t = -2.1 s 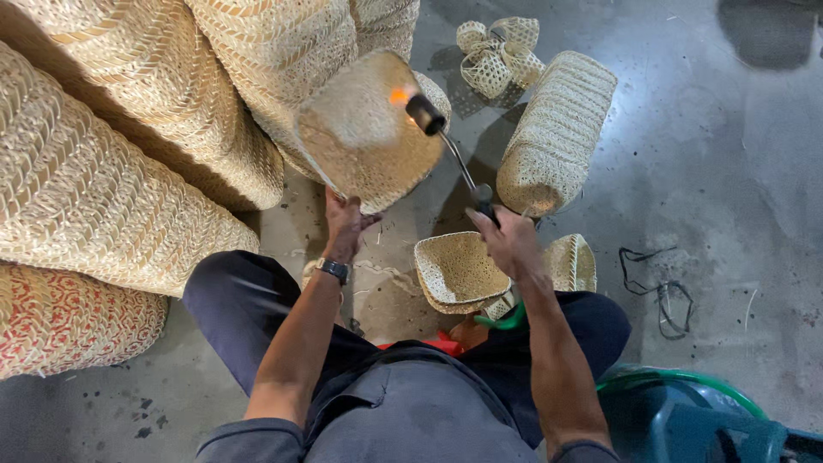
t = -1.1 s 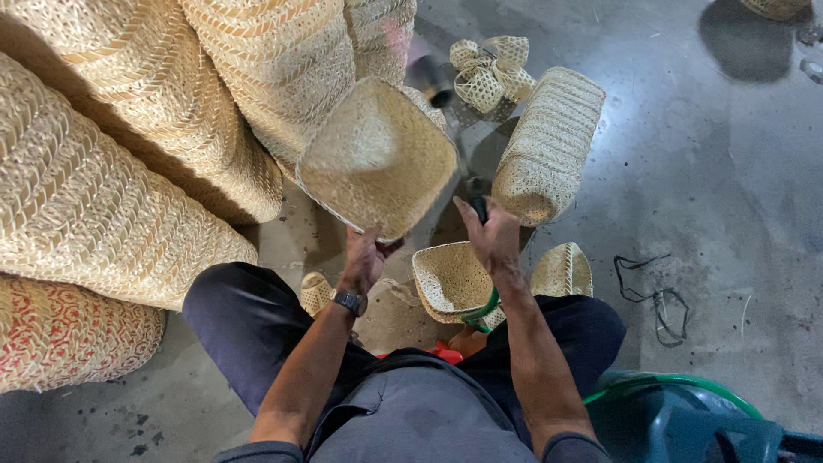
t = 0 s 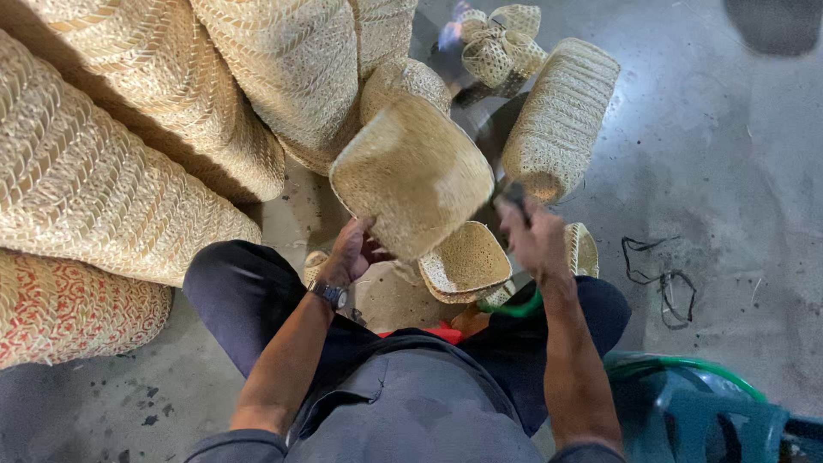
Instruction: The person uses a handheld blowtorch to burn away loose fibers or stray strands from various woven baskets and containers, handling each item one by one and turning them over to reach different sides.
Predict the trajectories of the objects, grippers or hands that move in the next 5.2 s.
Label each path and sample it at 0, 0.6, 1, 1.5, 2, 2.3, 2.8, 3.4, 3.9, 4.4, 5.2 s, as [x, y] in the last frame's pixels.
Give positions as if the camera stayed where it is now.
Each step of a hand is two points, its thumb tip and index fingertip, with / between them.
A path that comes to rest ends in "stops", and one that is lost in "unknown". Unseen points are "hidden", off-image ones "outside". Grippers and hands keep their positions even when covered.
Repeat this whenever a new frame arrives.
blowtorch with green hose: [491, 154] [441, 178] [470, 158] [451, 167] [481, 185] [477, 183] [443, 200] [447, 183] [456, 187] [448, 200] [573, 172]
square woven basket with loop: [411, 176] [394, 150] [384, 147] [377, 145] [351, 123] [349, 118] [358, 119] [383, 137] [397, 151] [403, 171] [373, 220]
left hand: [373, 214]/[379, 215] [373, 202]/[358, 187] [365, 200]/[346, 184] [361, 198]/[339, 185] [342, 185]/[318, 170] [340, 179]/[316, 163] [338, 180]/[324, 162] [353, 188]/[351, 175] [357, 181]/[358, 170] [360, 179]/[356, 178] [398, 204]/[406, 192]
right hand: [501, 209]/[502, 210] [455, 224]/[463, 219] [485, 208]/[490, 213] [467, 211]/[475, 214] [496, 230]/[507, 250] [490, 229]/[499, 244] [463, 238]/[478, 251] [454, 223]/[463, 225] [467, 233]/[478, 237] [480, 241]/[486, 243] [569, 221]/[564, 233]

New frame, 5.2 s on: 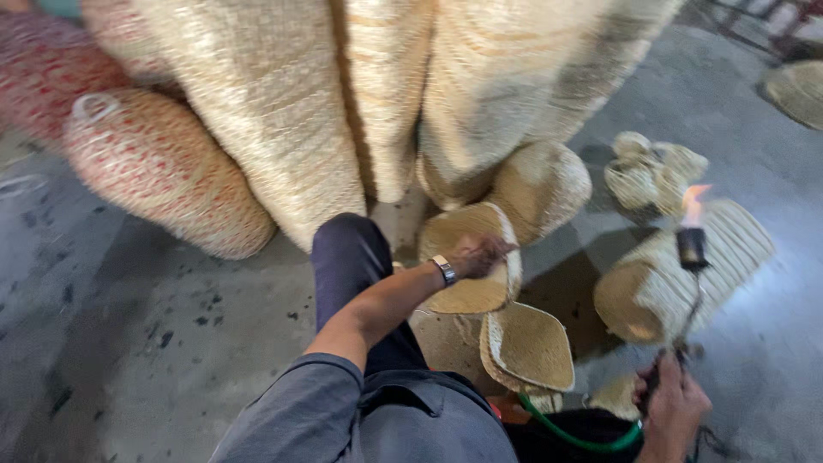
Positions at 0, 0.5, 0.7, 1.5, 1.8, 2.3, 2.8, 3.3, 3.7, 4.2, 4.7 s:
blowtorch with green hose: [693, 313] [697, 307] [678, 299] [612, 270] [591, 277] [612, 260] [639, 275] [632, 280] [617, 291] [629, 290] [625, 277]
square woven basket with loop: [469, 257] [482, 259] [484, 248] [473, 199] [482, 193] [475, 186] [467, 171] [472, 159] [476, 155] [478, 175] [489, 202]
left hand: [499, 255]/[510, 248] [494, 271]/[499, 252] [479, 264]/[496, 256] [447, 193]/[449, 182] [445, 161]/[436, 179] [422, 148]/[412, 169] [405, 150]/[416, 153] [415, 168]/[440, 162] [420, 165]/[441, 159] [416, 155]/[434, 153] [444, 168]/[435, 192]
right hand: [668, 356]/[655, 364] [663, 339]/[647, 350] unknown

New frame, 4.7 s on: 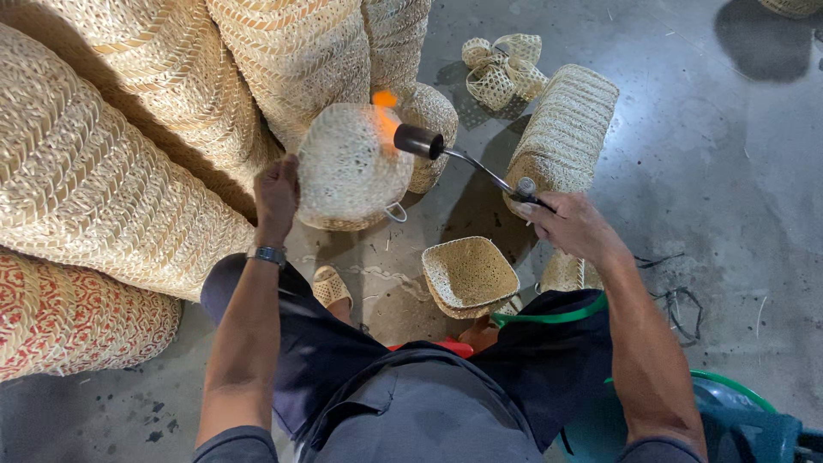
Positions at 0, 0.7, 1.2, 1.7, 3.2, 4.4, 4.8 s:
blowtorch with green hose: [489, 174] [489, 180] [458, 185] [457, 193] [511, 196] [497, 179] [506, 195]
square woven basket with loop: [352, 167] [360, 170] [371, 171] [342, 155] [335, 149] [366, 169] [356, 156]
left hand: [290, 157]/[296, 184] [311, 178]/[322, 186] [340, 185]/[351, 181] [320, 180]/[335, 169] [278, 180]/[296, 166] [320, 175]/[328, 179] [304, 176]/[313, 171]
right hand: [521, 210]/[539, 234] [517, 214]/[541, 239] [487, 223]/[512, 235] [486, 230]/[507, 235] [556, 229]/[573, 257] [536, 211]/[555, 232] [542, 226]/[562, 249]

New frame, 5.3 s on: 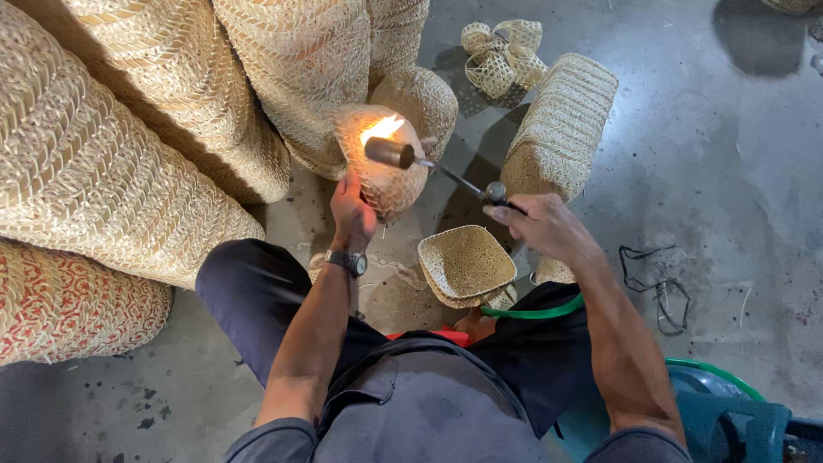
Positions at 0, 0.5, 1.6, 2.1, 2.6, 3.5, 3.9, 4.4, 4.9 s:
blowtorch with green hose: [463, 181] [535, 158] [567, 107] [569, 107] [574, 106] [445, 194] [425, 185] [463, 188] [459, 184]
square woven basket with loop: [381, 161] [380, 170] [402, 82] [420, 81] [413, 81] stops
square woven basket with loop: [467, 265] [467, 265] [467, 265] [467, 265] [462, 258] [413, 194] [388, 190] [376, 177] [367, 170]
left hand: [349, 172]/[358, 161] [333, 182]/[346, 175] [379, 119]/[378, 117] [434, 107]/[395, 83] [441, 255]/[409, 241] [382, 224]/[371, 212] [362, 223]/[344, 201] [356, 217]/[342, 196] [351, 210]/[334, 192]
right hand: [497, 214]/[514, 231] [559, 201]/[564, 224] [572, 144]/[569, 170] [573, 140]/[569, 162] [574, 137]/[572, 164] [469, 219]/[483, 224] [453, 217]/[473, 221] [476, 219]/[495, 233] [474, 220]/[496, 231]

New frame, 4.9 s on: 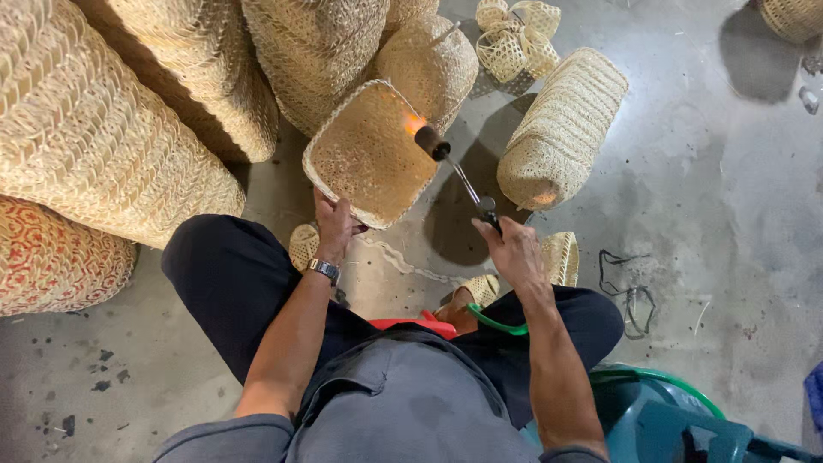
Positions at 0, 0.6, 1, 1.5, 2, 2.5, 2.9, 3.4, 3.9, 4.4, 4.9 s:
blowtorch with green hose: [468, 185] [439, 182] [465, 195] [447, 168] [524, 135] [495, 147] [443, 173] [476, 192] [409, 189] [416, 193] [403, 178]
square woven basket with loop: [370, 154] [382, 157] [359, 145] [388, 161] [446, 187] [410, 183] [395, 169] [378, 150] [391, 149] [359, 117] [363, 116]
left hand: [348, 195]/[332, 172] [354, 199]/[340, 180] [342, 195]/[325, 182] [364, 211]/[346, 190] [382, 227]/[355, 215] [353, 212]/[354, 201] [349, 203]/[340, 188] [338, 195]/[331, 183] [346, 196]/[336, 180] [326, 177]/[312, 164] [327, 177]/[313, 164]
right hand: [478, 225]/[498, 239] [445, 214]/[466, 224] [477, 236]/[495, 249] [460, 210]/[478, 218] [494, 192]/[507, 200] [490, 202]/[499, 202] [455, 219]/[469, 221] [481, 232]/[495, 241] [431, 223]/[449, 228] [439, 230]/[458, 233] [432, 216]/[444, 215]

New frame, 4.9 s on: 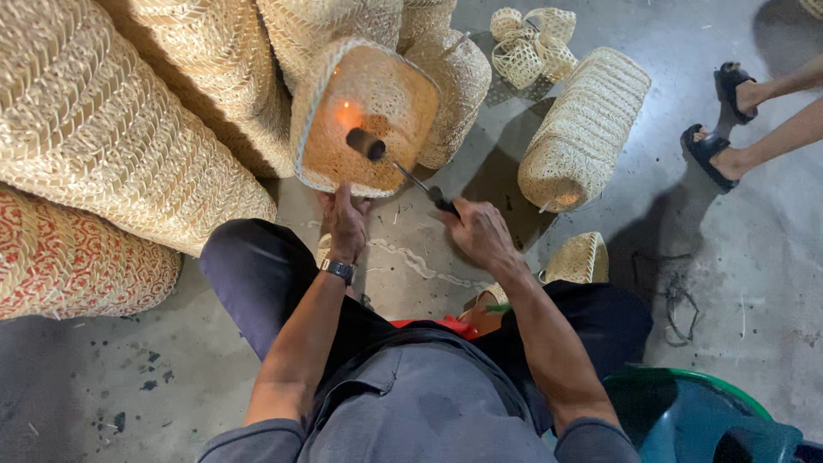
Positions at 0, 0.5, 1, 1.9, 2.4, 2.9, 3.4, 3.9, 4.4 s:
blowtorch with green hose: [414, 179] [456, 188] [485, 177] [500, 175] [476, 185] [522, 198] [512, 200] [513, 202] [517, 187]
square woven basket with loop: [365, 118] [332, 93] [352, 109] [375, 145] [396, 165] [367, 171] [405, 191] [394, 184] [374, 165]
left hand: [344, 182]/[331, 172] [321, 164]/[292, 152] [326, 167]/[305, 152] [326, 137]/[324, 137] [349, 145]/[341, 136] [379, 136]/[379, 124] [395, 158]/[401, 141] [371, 168]/[372, 157] [329, 147]/[331, 146]
right hand: [444, 213]/[457, 212] [474, 231]/[487, 232] [495, 216]/[514, 227] [511, 215]/[529, 228] [495, 229]/[506, 232] [543, 241]/[549, 262] [536, 241]/[538, 254] [536, 236]/[547, 258] [550, 220]/[561, 243]

